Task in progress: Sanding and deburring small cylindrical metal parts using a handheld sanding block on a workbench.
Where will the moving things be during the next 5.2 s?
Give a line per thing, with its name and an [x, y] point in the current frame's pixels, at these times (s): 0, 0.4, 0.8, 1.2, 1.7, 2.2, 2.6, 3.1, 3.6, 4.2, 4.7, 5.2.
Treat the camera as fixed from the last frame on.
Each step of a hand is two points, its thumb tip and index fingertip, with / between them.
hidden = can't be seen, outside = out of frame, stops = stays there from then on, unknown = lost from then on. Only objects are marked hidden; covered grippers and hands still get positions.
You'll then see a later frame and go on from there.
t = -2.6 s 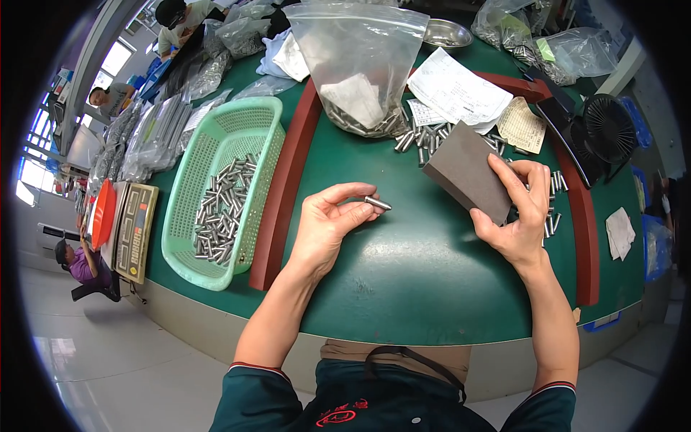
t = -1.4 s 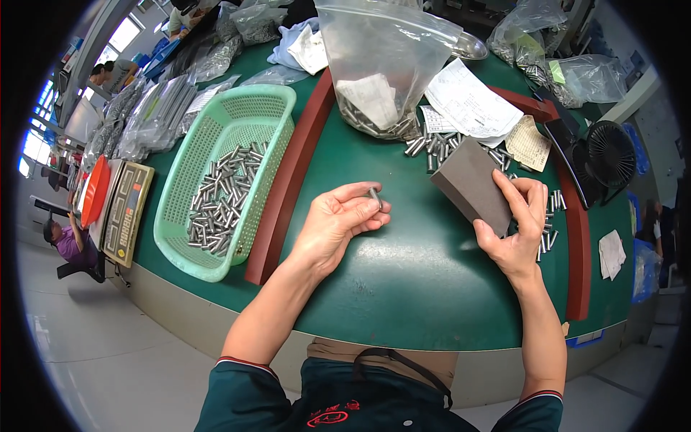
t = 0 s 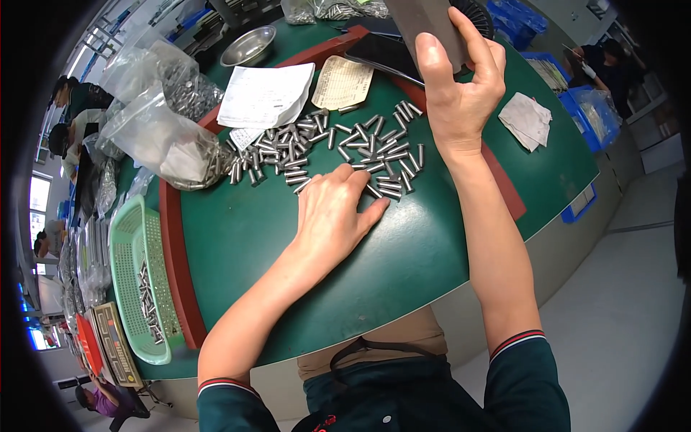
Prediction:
dark gray sanding block: [425, 27] [421, 35] [400, 30] [345, 65] [329, 86] [323, 95] [312, 118] [306, 130] [304, 136] [262, 198] [254, 212] [242, 201]
small cylindrical metal pin: [374, 192] [374, 192] [377, 195] [277, 233] [282, 317] [279, 319] [225, 241] [214, 247] [213, 249] [220, 253] [221, 261] [245, 263]
left hand: [375, 207]/[360, 184] [383, 210]/[362, 186] [393, 203]/[366, 188] [283, 234]/[275, 211] [289, 321]/[278, 301] [293, 327]/[286, 303] [241, 248]/[235, 222] [226, 252]/[231, 225] [221, 249]/[230, 228] [226, 253]/[236, 241] [236, 258]/[247, 245] [255, 265]/[265, 248]
right hand: [416, 44]/[446, 15] [405, 44]/[446, 14] [386, 49]/[421, 16] [349, 102]/[370, 50] [339, 117]/[344, 64] [336, 130]/[338, 76] [329, 154]/[328, 97] [330, 167]/[315, 110] [328, 168]/[315, 112] [296, 230]/[263, 176] [284, 245]/[246, 196] [276, 232]/[242, 180]

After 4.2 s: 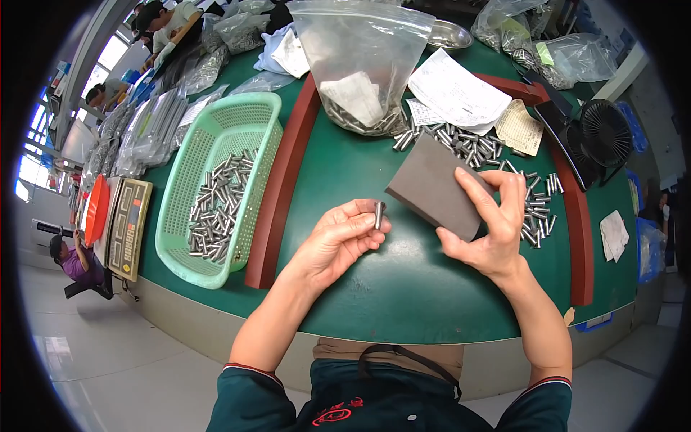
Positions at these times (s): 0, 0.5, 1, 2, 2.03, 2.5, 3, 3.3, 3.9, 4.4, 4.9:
dark gray sanding block: [435, 187] [426, 196] [424, 180] [426, 199] [419, 194] [461, 171] [460, 177] [455, 168] [416, 213] [423, 182] [417, 189]
small cylindrical metal pin: [379, 215] [384, 225] [404, 239] [394, 232] [404, 235] [392, 224] [387, 221] [385, 207] hidden hidden hidden
left hand: [366, 214]/[375, 208] [380, 226]/[390, 218] [394, 243]/[402, 230] [392, 237]/[396, 223] [399, 239]/[402, 226] [385, 228]/[391, 212] [386, 227]/[386, 215] [384, 216]/[384, 204] [382, 227]/[392, 210] [405, 206]/[406, 198] [411, 217]/[408, 207]
right hand: [444, 231]/[457, 172] [428, 238]/[437, 179] [430, 224]/[447, 165] [426, 238]/[437, 183] [423, 235]/[434, 180] [460, 214]/[481, 159] [459, 218]/[482, 163] [453, 213]/[474, 158] [414, 257]/[434, 195] [428, 222]/[453, 163] [428, 221]/[449, 166]

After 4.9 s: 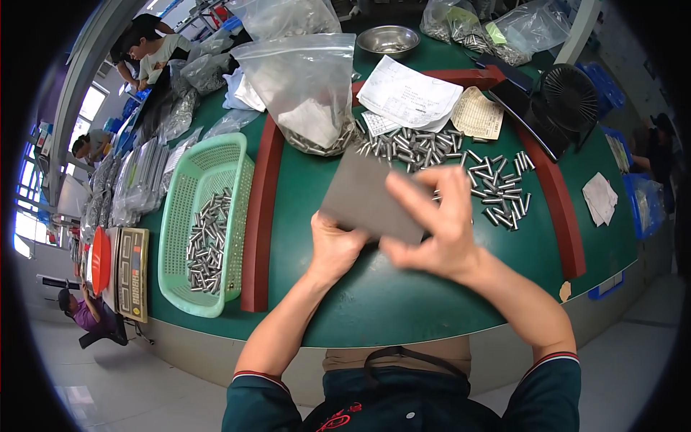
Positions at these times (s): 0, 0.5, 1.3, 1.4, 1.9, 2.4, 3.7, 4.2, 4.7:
dark gray sanding block: [374, 198] [371, 204] [409, 159] [414, 156] [366, 219] [375, 200] [417, 157] [375, 197] [385, 182]
small cylindrical metal pin: hidden hidden [387, 229] [386, 224] hidden hidden [363, 211] [374, 218] [385, 226]
left hand: [378, 224]/[374, 215] [374, 224]/[373, 210] [383, 231]/[379, 220] [384, 232]/[384, 226] [375, 232]/[375, 216] [379, 228]/[380, 219] [361, 215]/[361, 206] [373, 222]/[368, 213] [377, 236]/[376, 208]
right hand: [393, 225]/[398, 170] [391, 229]/[396, 172] [417, 206]/[419, 153] [420, 198]/[429, 146] [391, 238]/[392, 181] [398, 224]/[400, 167] [420, 203]/[435, 148] [394, 220]/[400, 165] [395, 219]/[402, 163]

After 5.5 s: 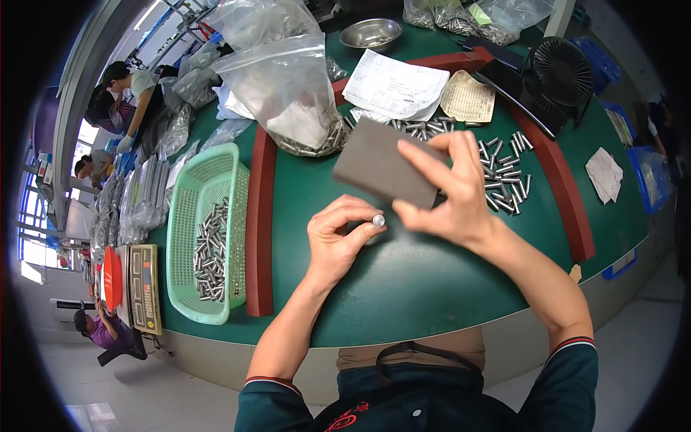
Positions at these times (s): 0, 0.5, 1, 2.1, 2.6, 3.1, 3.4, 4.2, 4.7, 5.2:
dark gray sanding block: [385, 164] [356, 233] [357, 232] [389, 180] [395, 174] [385, 203] [371, 230] [363, 202] [367, 185] [400, 146]
small cylindrical metal pin: [379, 220] hidden hidden [364, 214] [351, 206] hidden hidden hidden hidden [372, 223]
left hand: [374, 230]/[369, 216] [367, 217]/[356, 203] [365, 222]/[365, 211] [366, 220]/[363, 212] [352, 214]/[347, 205] [353, 216]/[348, 211] [352, 214]/[345, 208] [357, 218]/[352, 207] [374, 223]/[365, 214] [380, 227]/[369, 221]
right hand: [393, 219]/[386, 162] [385, 245]/[371, 189] [384, 247]/[372, 192] [405, 221]/[400, 163] [406, 225]/[399, 168] [410, 241]/[392, 185] [401, 238]/[390, 184] [388, 224]/[383, 168] [390, 216]/[390, 163] [406, 186]/[415, 136]

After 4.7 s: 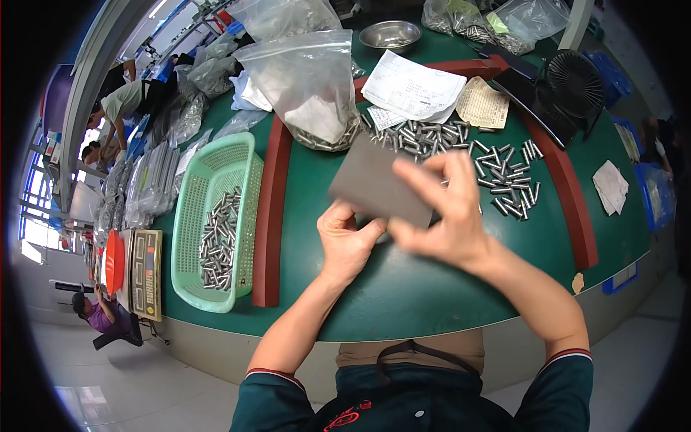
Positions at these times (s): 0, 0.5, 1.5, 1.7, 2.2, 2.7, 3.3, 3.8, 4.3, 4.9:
dark gray sanding block: [382, 181] [416, 146] [426, 144] [404, 172] [409, 155] [402, 163] [401, 171] [402, 169] [416, 150] [387, 193]
small cylindrical metal pin: hidden [385, 219] [379, 215] [378, 207] [395, 221] [390, 228] [390, 224] [391, 227] [382, 222] [375, 217]
left hand: [386, 220]/[378, 211] [392, 223]/[382, 217] [383, 222]/[376, 214] [379, 218]/[376, 209] [386, 225]/[388, 216] [388, 229]/[392, 224] [384, 230]/[390, 229] [387, 235]/[392, 227] [382, 222]/[386, 221] [378, 227]/[387, 228]
right hand: [402, 213]/[406, 162] [419, 186]/[430, 138] [429, 183]/[442, 133] [416, 217]/[417, 162] [415, 209]/[413, 153] [414, 210]/[412, 155] [412, 219]/[407, 161] [412, 221]/[409, 162] [423, 197]/[425, 142] [407, 237]/[397, 181]

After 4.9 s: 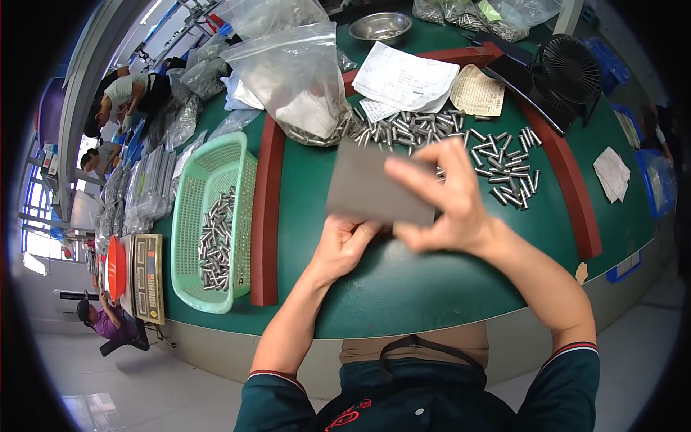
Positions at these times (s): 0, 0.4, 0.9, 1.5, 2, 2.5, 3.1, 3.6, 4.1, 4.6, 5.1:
dark gray sanding block: [380, 187] [373, 223] [434, 127] [430, 134] [428, 136] [408, 161] [401, 179] [402, 174] [420, 156] [428, 143] [430, 142]
small cylindrical metal pin: [370, 211] [364, 207] [357, 202] [355, 197] [357, 197] [355, 200] [359, 206] [352, 201] [353, 198] [351, 193] [346, 186]
left hand: [373, 222]/[383, 222] [376, 233]/[379, 212] [350, 205]/[373, 209] [344, 193]/[360, 176] [342, 194]/[357, 179] [342, 196]/[353, 189] [346, 196]/[350, 198] [340, 195]/[345, 195] [337, 192]/[344, 190] [331, 192]/[345, 190] [326, 192]/[341, 196]
right hand: [403, 232]/[389, 174] [399, 245]/[386, 185] [442, 164]/[450, 116] [439, 170]/[445, 122] [438, 173]/[444, 124] [427, 197]/[423, 142] [421, 215]/[405, 163] [423, 213]/[409, 158] [435, 196]/[428, 137] [444, 184]/[442, 125] [442, 183]/[442, 125]

